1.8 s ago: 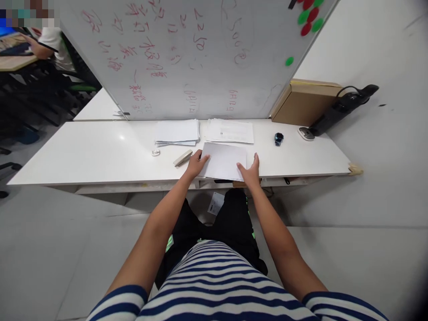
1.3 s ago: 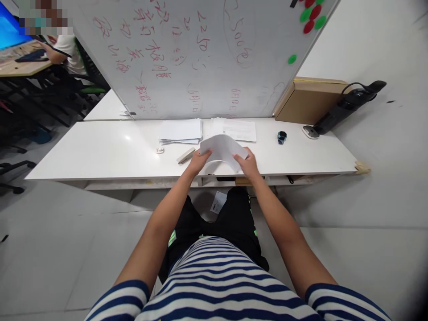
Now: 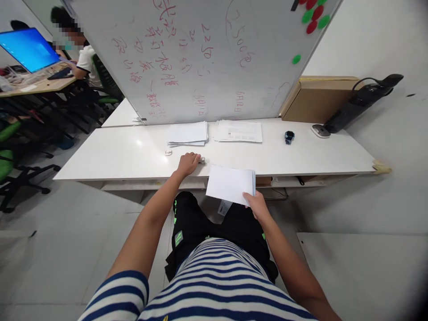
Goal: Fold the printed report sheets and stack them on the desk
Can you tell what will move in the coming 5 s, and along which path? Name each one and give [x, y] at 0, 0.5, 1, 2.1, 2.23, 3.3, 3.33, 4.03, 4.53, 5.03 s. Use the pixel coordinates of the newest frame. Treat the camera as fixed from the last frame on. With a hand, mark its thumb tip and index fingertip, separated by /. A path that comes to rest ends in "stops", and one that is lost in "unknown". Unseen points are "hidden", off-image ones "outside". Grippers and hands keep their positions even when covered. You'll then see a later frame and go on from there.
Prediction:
white folded report sheets with blue edge: [231, 185] [220, 179] [220, 176] [221, 175] [224, 178] [233, 158] [234, 159] [208, 140] [189, 131] [188, 133]
left hand: [199, 156]/[199, 161] [205, 147]/[204, 146] [207, 150]/[207, 150] [208, 149]/[207, 153] [203, 145]/[205, 149] [224, 162]/[222, 161] [224, 162]/[223, 162] [198, 151]/[196, 150] [181, 134]/[176, 131] [197, 138]/[187, 129]
right hand: [242, 194]/[243, 193] [234, 186]/[233, 184] [234, 183]/[234, 179] [235, 182]/[234, 179] [239, 183]/[237, 180] [242, 163]/[243, 162] [243, 163]/[243, 162] [241, 164]/[245, 155] [243, 146]/[249, 136] [242, 146]/[249, 138]

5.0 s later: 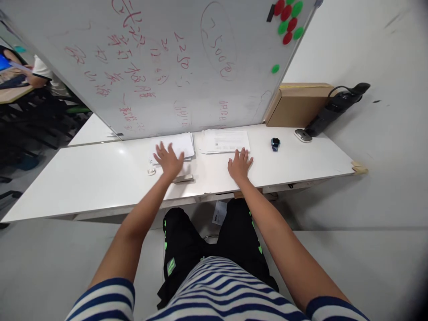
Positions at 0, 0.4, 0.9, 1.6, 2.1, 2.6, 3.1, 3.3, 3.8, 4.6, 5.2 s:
white printed report sheet: [227, 140] [227, 140] [226, 144] [212, 171] [220, 176] [221, 174] [217, 188] hidden hidden hidden hidden
white and pale blue report sheets: hidden hidden hidden [223, 144] [223, 144] [221, 147] [216, 172] [220, 174] stops
left hand: [182, 156]/[170, 146] [217, 188]/[219, 177] [217, 187]/[216, 174] [192, 168]/[202, 166] [206, 173]/[203, 178] [205, 173]/[203, 177] [204, 173]/[204, 175] [203, 174]/[199, 164] [204, 175]/[197, 161] [209, 175]/[198, 163] [206, 171]/[203, 168]
right hand: [231, 159]/[237, 150] [228, 160]/[227, 149] [231, 155]/[228, 154] [223, 182]/[219, 179] [227, 161]/[224, 153] [235, 152]/[230, 149] [232, 180]/[229, 176] [231, 189]/[227, 186] [230, 191]/[225, 188] [223, 190]/[221, 190] [221, 190]/[221, 193]

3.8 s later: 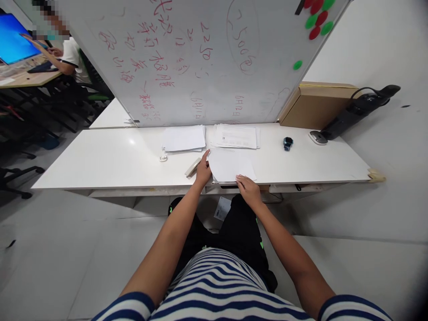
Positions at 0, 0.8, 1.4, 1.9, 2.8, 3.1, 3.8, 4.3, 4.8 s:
white and pale blue report sheets: [231, 166] [229, 165] [232, 166] [233, 166] [234, 166] [233, 166] [232, 167] [231, 164] [228, 156]
left hand: [214, 164]/[209, 151] [220, 164]/[209, 152] [217, 161]/[214, 158] [213, 162]/[216, 163] [214, 162]/[213, 165] [216, 161]/[215, 169] [219, 171]/[219, 167] [215, 169]/[215, 166] [218, 167]/[217, 164]
right hand: [238, 182]/[234, 179] [231, 181]/[229, 182] [229, 181]/[229, 184] [231, 180]/[230, 185] [229, 180]/[230, 172] [241, 174]/[240, 168] [246, 162]/[247, 153] [248, 164]/[251, 161] [242, 164]/[244, 158]

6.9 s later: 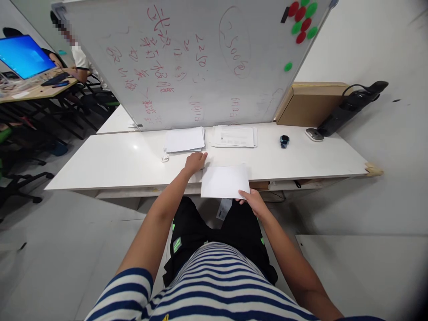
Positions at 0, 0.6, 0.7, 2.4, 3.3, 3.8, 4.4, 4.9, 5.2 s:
beige stapler: hidden hidden hidden [198, 166] [195, 166] [192, 166] stops
white and pale blue report sheets: [225, 181] [223, 184] [223, 184] [224, 183] [235, 176] [225, 154] [185, 140] stops
left hand: [206, 153]/[204, 162] [206, 154]/[204, 160] [206, 154]/[204, 160] [205, 152]/[205, 155] [194, 171]/[193, 166] [193, 170]/[192, 168] stops
right hand: [238, 191]/[238, 192] [234, 193]/[235, 195] [234, 194]/[235, 195] [235, 193]/[236, 193] [247, 189]/[247, 187] [233, 164]/[236, 164] [196, 145]/[200, 143] [221, 145]/[219, 137] [233, 150]/[230, 142]

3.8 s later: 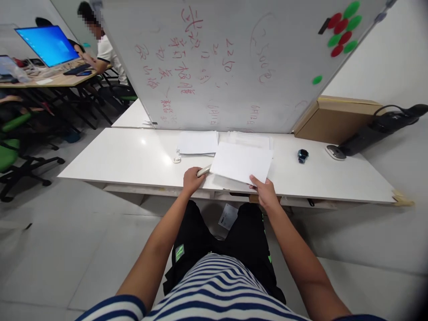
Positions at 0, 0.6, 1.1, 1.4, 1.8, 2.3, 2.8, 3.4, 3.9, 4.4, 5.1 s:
white and pale blue report sheets: [241, 163] [199, 143] stops
white printed report sheet: [249, 140] [249, 140] [249, 140] [249, 140] [252, 145] [252, 147] [252, 143] [240, 186] [244, 198] [246, 203] [249, 182]
left hand: [204, 174]/[203, 172] [202, 175]/[201, 173] [202, 175]/[201, 172] [201, 173]/[200, 172] [200, 172]/[199, 170] [200, 172]/[199, 169] [196, 169]/[194, 162] [201, 179]/[202, 179] [220, 195]/[222, 199] [223, 197]/[223, 202] [232, 178]/[230, 180]
right hand: [250, 175]/[251, 174] [209, 149]/[213, 147] [235, 151]/[233, 143] [247, 158]/[244, 149] [250, 156]/[246, 153] [251, 155]/[250, 155] [253, 151]/[255, 155] [240, 198]/[242, 205] [242, 215]/[240, 217] [243, 223]/[235, 220] [244, 206]/[242, 196]

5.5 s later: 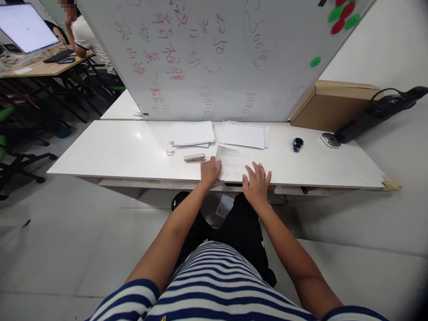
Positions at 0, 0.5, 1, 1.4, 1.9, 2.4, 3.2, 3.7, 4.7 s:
white report sheets with blank back: [243, 135] [243, 135] [244, 135] [247, 133] [235, 164] [235, 166] [228, 163] [230, 160] [237, 194]
left hand: [219, 161]/[216, 162] [217, 162]/[213, 156] [217, 161]/[213, 156] [218, 162]/[214, 156] [212, 159]/[216, 158] [217, 166]/[216, 164] [213, 163]/[215, 163] [217, 160]/[220, 157] [204, 156]/[204, 150]
right hand: [245, 176]/[244, 165] [251, 149]/[252, 140] [254, 147]/[250, 145] [260, 151]/[257, 148] [248, 184]/[244, 178] [249, 183]/[246, 177] [239, 163]/[239, 157] [246, 165]/[245, 152] [251, 200]/[250, 200]

